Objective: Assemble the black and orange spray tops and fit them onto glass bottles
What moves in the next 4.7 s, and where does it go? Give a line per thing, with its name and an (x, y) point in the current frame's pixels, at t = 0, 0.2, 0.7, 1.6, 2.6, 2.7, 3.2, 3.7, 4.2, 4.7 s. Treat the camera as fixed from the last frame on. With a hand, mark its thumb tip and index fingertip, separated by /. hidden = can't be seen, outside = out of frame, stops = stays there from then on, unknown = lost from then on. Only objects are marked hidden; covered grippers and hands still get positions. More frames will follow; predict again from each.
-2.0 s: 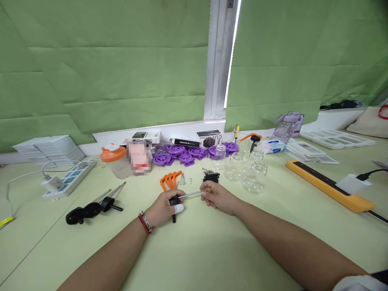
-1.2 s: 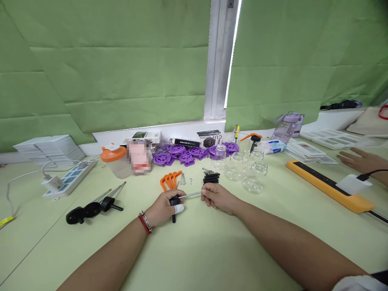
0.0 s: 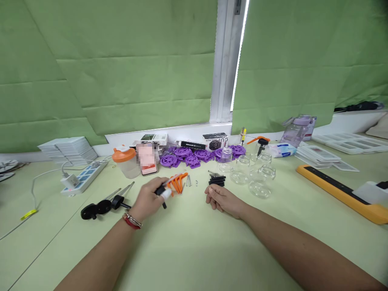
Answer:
black spray top with metal tube: (161, 191) (141, 188) (137, 195) (132, 193) stops
black plastic nozzle piece: hidden hidden hidden (214, 185) (198, 192) (197, 192) (193, 192) stops
left hand: (169, 191)/(170, 182) (145, 184)/(144, 181) (141, 194)/(138, 193) (152, 186)/(149, 184) (201, 196)/(202, 195) (201, 195)/(200, 196) (197, 196)/(197, 195) stops
right hand: (209, 188)/(207, 195) (209, 188)/(207, 197) (208, 189)/(207, 198) (215, 187)/(214, 188) (205, 195)/(202, 194) (208, 186)/(204, 186) (217, 178)/(212, 180) (220, 174)/(215, 175) (216, 176)/(213, 177) (215, 177)/(212, 179)

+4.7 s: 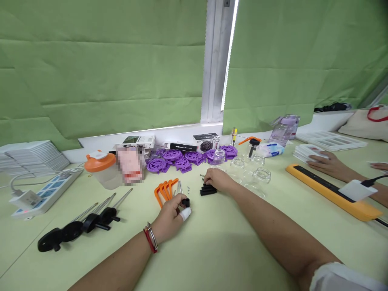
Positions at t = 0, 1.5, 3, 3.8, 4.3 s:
right hand: (208, 183)/(205, 185) (193, 197)/(188, 200) (218, 181)/(214, 184) (196, 190)/(189, 182) (191, 199)/(184, 196)

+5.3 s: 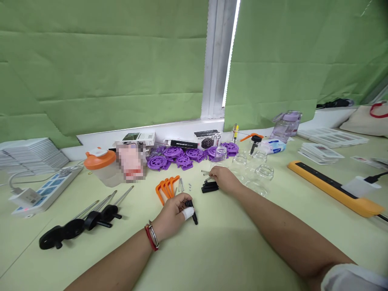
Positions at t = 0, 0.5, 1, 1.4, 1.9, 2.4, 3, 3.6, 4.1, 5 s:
black plastic nozzle piece: (192, 212) (191, 215) (187, 218) (187, 224) (187, 229) stops
black plastic nozzle piece: hidden hidden (207, 186) (201, 192) (190, 207) (190, 209) (191, 210) (192, 209) stops
left hand: (193, 210)/(193, 203) (185, 211)/(193, 208) (173, 217)/(183, 214) (178, 216)/(186, 203) (193, 210)/(195, 209) (195, 212)/(196, 213) (195, 215)/(197, 213) (195, 214)/(198, 211) stops
right hand: (214, 176)/(209, 179) (212, 192)/(211, 189) (211, 197)/(210, 193) (205, 198)/(205, 195) (207, 185)/(205, 185) (214, 187)/(210, 185) (214, 178)/(211, 181) (213, 180)/(210, 183) (196, 195)/(193, 198) (209, 172)/(205, 174)

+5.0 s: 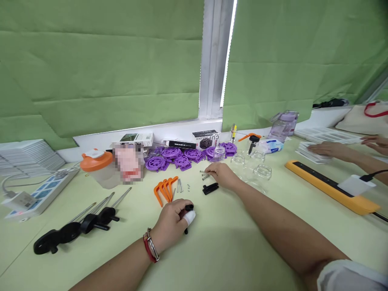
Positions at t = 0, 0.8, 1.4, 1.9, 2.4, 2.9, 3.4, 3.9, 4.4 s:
black plastic nozzle piece: (189, 208) (189, 208) (188, 207) (188, 207) (190, 217) (189, 225) (189, 230) (186, 233) (183, 237)
black plastic nozzle piece: (211, 190) (211, 190) (211, 190) (211, 190) (211, 190) (211, 190) (208, 191) (207, 194) (193, 211)
left hand: (193, 213)/(195, 211) (193, 212)/(195, 211) (192, 212)/(191, 216) (193, 209)/(194, 211) (187, 206)/(193, 209) (181, 217)/(185, 215) (178, 222)/(185, 218) (188, 221)/(187, 221) (190, 213)/(195, 207)
right hand: (208, 172)/(203, 175) (199, 181)/(193, 172) (193, 202)/(190, 198) (197, 207)/(190, 207) (192, 215)/(187, 205) (189, 220)/(185, 216) (215, 195)/(211, 192) (211, 199)/(209, 195) (196, 213)/(192, 210)

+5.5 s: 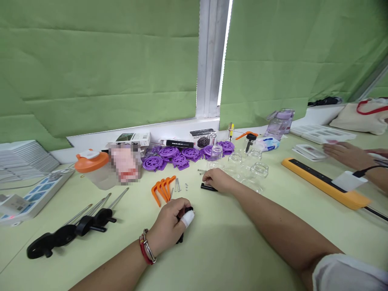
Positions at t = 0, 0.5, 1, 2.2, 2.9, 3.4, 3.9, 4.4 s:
black plastic nozzle piece: (189, 210) (188, 209) (187, 208) (186, 206) (186, 207) (186, 214) (192, 223) hidden
left hand: (191, 213)/(190, 213) (191, 213)/(190, 213) (190, 210)/(189, 209) (189, 210)/(188, 210) (190, 209)/(190, 209) (187, 206)/(192, 209) (189, 212)/(189, 214) (197, 236)/(211, 235)
right hand: (209, 183)/(204, 184) (209, 181)/(207, 184) (191, 203)/(186, 208) (201, 178)/(195, 170) (193, 205)/(190, 204) (190, 212)/(189, 205) (192, 216)/(189, 208) (192, 205)/(190, 204)

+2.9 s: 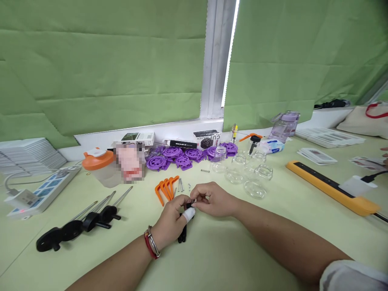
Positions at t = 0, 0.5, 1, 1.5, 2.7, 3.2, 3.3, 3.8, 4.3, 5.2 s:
black plastic nozzle piece: (190, 206) (190, 213) (195, 223) hidden (191, 233) stops
black plastic nozzle piece: (213, 187) (213, 187) (213, 187) (213, 187) (196, 207) (191, 211) (192, 211) (194, 210) (190, 206) (189, 206)
small metal spring: (206, 171) (206, 171) (206, 171) (206, 171) (206, 171) (206, 171) (206, 171) (206, 171) (206, 171) (205, 179)
left hand: (193, 209)/(193, 209) (191, 206)/(195, 209) (192, 211)/(193, 214) (200, 236)/(214, 236) (196, 211)/(199, 211) (193, 215)/(191, 219) (193, 215)/(191, 219) (194, 216)/(193, 217) (193, 211)/(194, 211) (193, 211)/(192, 214)
right hand: (196, 205)/(193, 204) (193, 212)/(193, 204) (195, 216)/(192, 208) (196, 205)/(193, 204) (208, 196)/(204, 194) (209, 185)/(208, 187) (209, 184)/(208, 187) (206, 185)/(204, 187) (194, 201)/(190, 206) (214, 182)/(206, 181)

